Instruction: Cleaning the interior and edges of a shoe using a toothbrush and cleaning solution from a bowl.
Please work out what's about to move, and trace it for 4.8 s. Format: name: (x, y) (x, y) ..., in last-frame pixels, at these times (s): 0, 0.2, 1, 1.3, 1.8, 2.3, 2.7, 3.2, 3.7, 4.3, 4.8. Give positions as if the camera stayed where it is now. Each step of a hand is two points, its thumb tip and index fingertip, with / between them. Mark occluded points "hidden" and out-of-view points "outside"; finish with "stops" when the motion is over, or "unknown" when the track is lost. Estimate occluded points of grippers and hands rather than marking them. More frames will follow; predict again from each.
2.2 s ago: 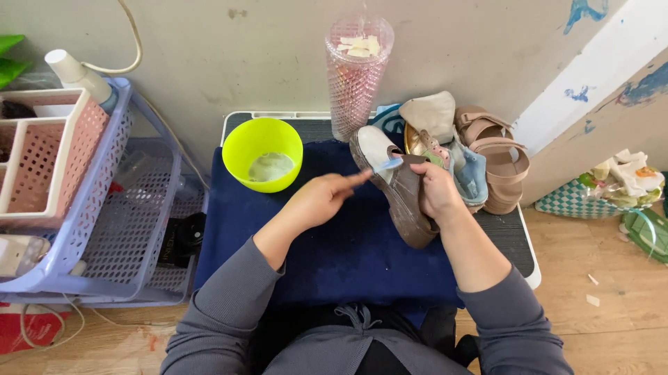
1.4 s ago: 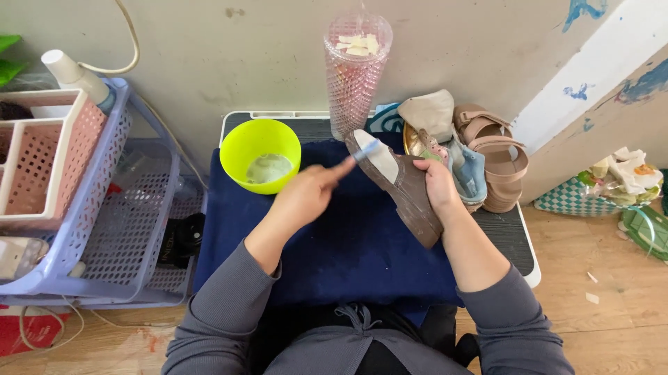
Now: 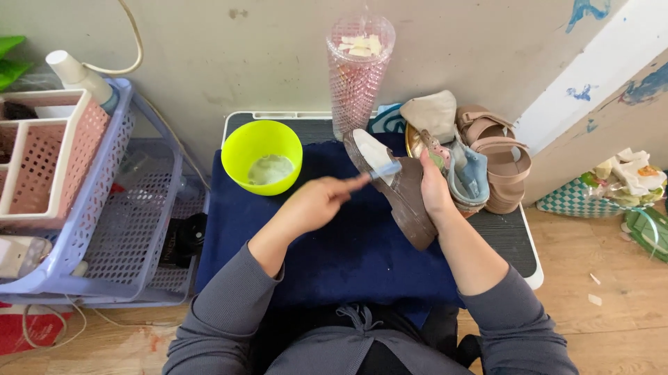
blue and white toothbrush: (373, 175) (349, 150) (361, 160) (370, 167) (385, 191) (364, 167) (357, 161) (355, 162) (351, 150) (345, 147) (334, 141)
left hand: (343, 193)/(366, 173) (331, 183)/(349, 155) (338, 192)/(362, 165) (340, 197)/(368, 172) (350, 206)/(378, 184) (339, 197)/(367, 174) (339, 193)/(358, 174) (334, 189)/(355, 171) (335, 179)/(347, 151) (328, 183)/(340, 150) (322, 181)/(334, 145)
right hand: (428, 151)/(412, 156) (432, 153)/(416, 157) (432, 152)/(411, 157) (440, 152)/(418, 158) (443, 150)/(417, 149) (443, 149)/(428, 141) (445, 146)/(430, 148) (445, 147)/(428, 144) (444, 147)/(415, 151) (428, 153)/(407, 157) (432, 150)/(424, 151)

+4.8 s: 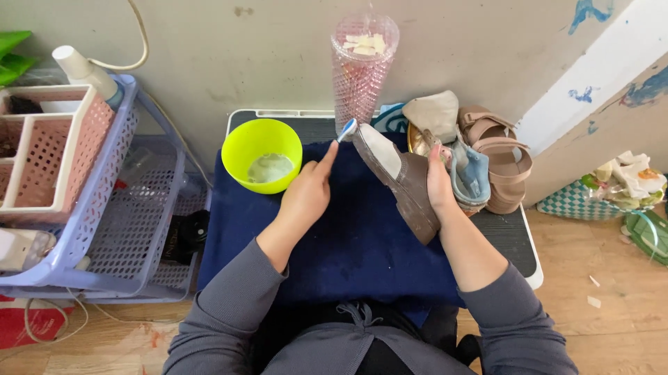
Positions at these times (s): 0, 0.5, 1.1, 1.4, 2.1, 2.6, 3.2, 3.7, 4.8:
brown and white strap shoe: (401, 182) (402, 183) (398, 186) (392, 187) (387, 182) (387, 178) (383, 179) (380, 186) (395, 184)
blue and white toothbrush: (338, 140) (358, 154) (365, 162) (364, 160) (346, 146) (364, 152) (369, 156) (353, 157) (350, 149)
left hand: (326, 179)/(338, 144) (340, 186)/(355, 156) (340, 189)/(360, 161) (337, 190)/(354, 158) (326, 184)/(345, 151) (330, 189)/(355, 155) (334, 187)/(358, 158) (331, 184)/(351, 157) (331, 185)/(351, 153)
right hand: (435, 150)/(427, 151) (436, 152)/(427, 154) (434, 150)/(420, 154) (426, 156)/(405, 158) (375, 177)/(378, 159) (357, 194)/(371, 173) (349, 200)/(368, 170) (373, 173)/(377, 170) (425, 152)/(410, 163)

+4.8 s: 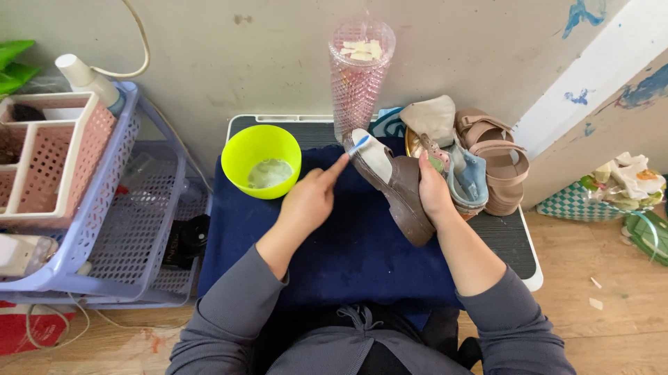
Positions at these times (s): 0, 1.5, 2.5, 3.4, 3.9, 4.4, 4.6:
blue and white toothbrush: (350, 152) (390, 224) (368, 184) (353, 163) (376, 194) (363, 165) (390, 200)
left hand: (332, 189)/(351, 157) (365, 232)/(386, 221) (349, 206)/(370, 192) (341, 188)/(354, 170) (352, 207)/(369, 192) (346, 197)/(366, 180) (358, 215)/(380, 204)
right hand: (424, 155)/(409, 166) (438, 152)/(416, 162) (438, 158)/(418, 164) (429, 152)/(419, 160) (427, 152)/(415, 162) (434, 159)/(407, 165) (435, 165)/(398, 175)

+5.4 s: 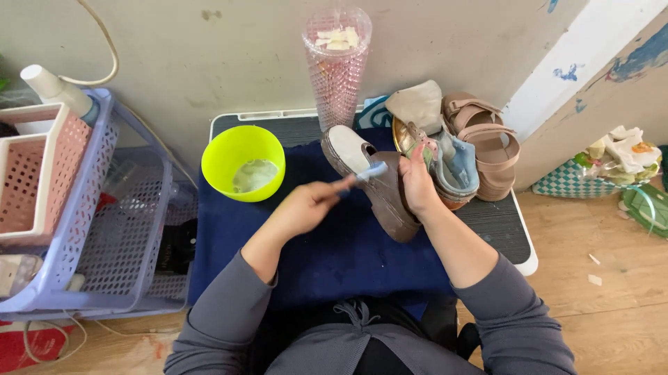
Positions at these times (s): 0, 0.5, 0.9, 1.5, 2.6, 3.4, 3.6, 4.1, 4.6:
blue and white toothbrush: (358, 177) (374, 211) (378, 220) (335, 151) (341, 163) (347, 162) (335, 155) (322, 141) (348, 165)
left hand: (343, 205)/(361, 190) (349, 223)/(367, 219) (352, 228)/(373, 216) (327, 184)/(341, 165) (323, 187)/(336, 162) (323, 186)/(340, 161) (316, 184)/(331, 156) (310, 181)/(326, 150) (320, 190)/(345, 165)
right hand: (422, 142)/(371, 159) (423, 142)/(369, 160) (427, 140)/(378, 160) (432, 136)/(383, 155) (359, 184)/(365, 187) (337, 199)/(356, 200) (335, 200)/(351, 198) (334, 218)/(339, 214) (342, 225)/(343, 220)

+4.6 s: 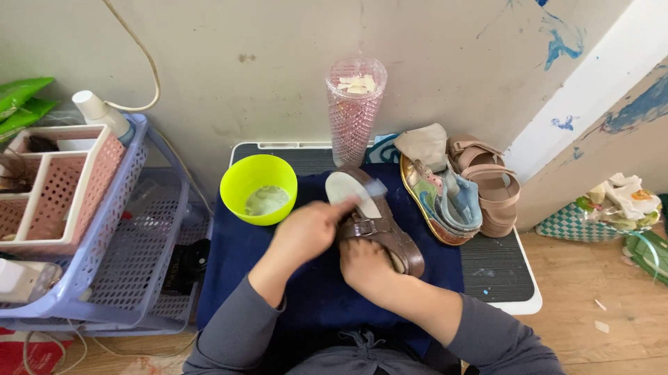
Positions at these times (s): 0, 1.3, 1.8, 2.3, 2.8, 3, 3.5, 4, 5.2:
blue and white toothbrush: (359, 198) (341, 178) (324, 176) (353, 193) (330, 178) (342, 192) (356, 201) (334, 182) (339, 184)
left hand: (331, 220)/(356, 198) (324, 215)/(337, 185) (314, 212)/(323, 176) (330, 220)/(347, 194) (318, 218)/(332, 184) (326, 219)/(343, 190) (326, 222)/(349, 199) (316, 218)/(336, 191) (323, 218)/(340, 191)
right hand: (348, 256)/(349, 251) (345, 254)/(347, 249) (341, 253)/(345, 246) (350, 244)/(356, 240) (351, 239)/(358, 238) (350, 241)/(358, 240) (348, 252)/(351, 246) (347, 255)/(350, 249) (356, 239)/(369, 227)

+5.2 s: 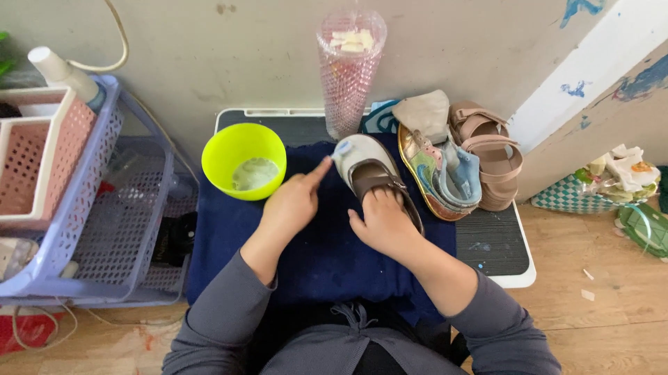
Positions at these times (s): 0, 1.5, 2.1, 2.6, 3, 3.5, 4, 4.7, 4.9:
blue and white toothbrush: (333, 156) (344, 162) (354, 168) (379, 197) (379, 195) (366, 188) (388, 229) (373, 214) (353, 183)
left hand: (316, 192)/(334, 163) (326, 192)/(341, 171) (336, 203)/(356, 181) (348, 214)/(373, 197) (348, 215)/(374, 197) (342, 209)/(363, 197) (354, 234)/(376, 232) (346, 223)/(362, 221) (331, 204)/(351, 195)
right hand: (351, 214)/(365, 201) (393, 166)/(385, 183) (423, 149)/(372, 175) (430, 149)/(375, 165) (415, 139)/(386, 156) (397, 147)/(386, 152) stops

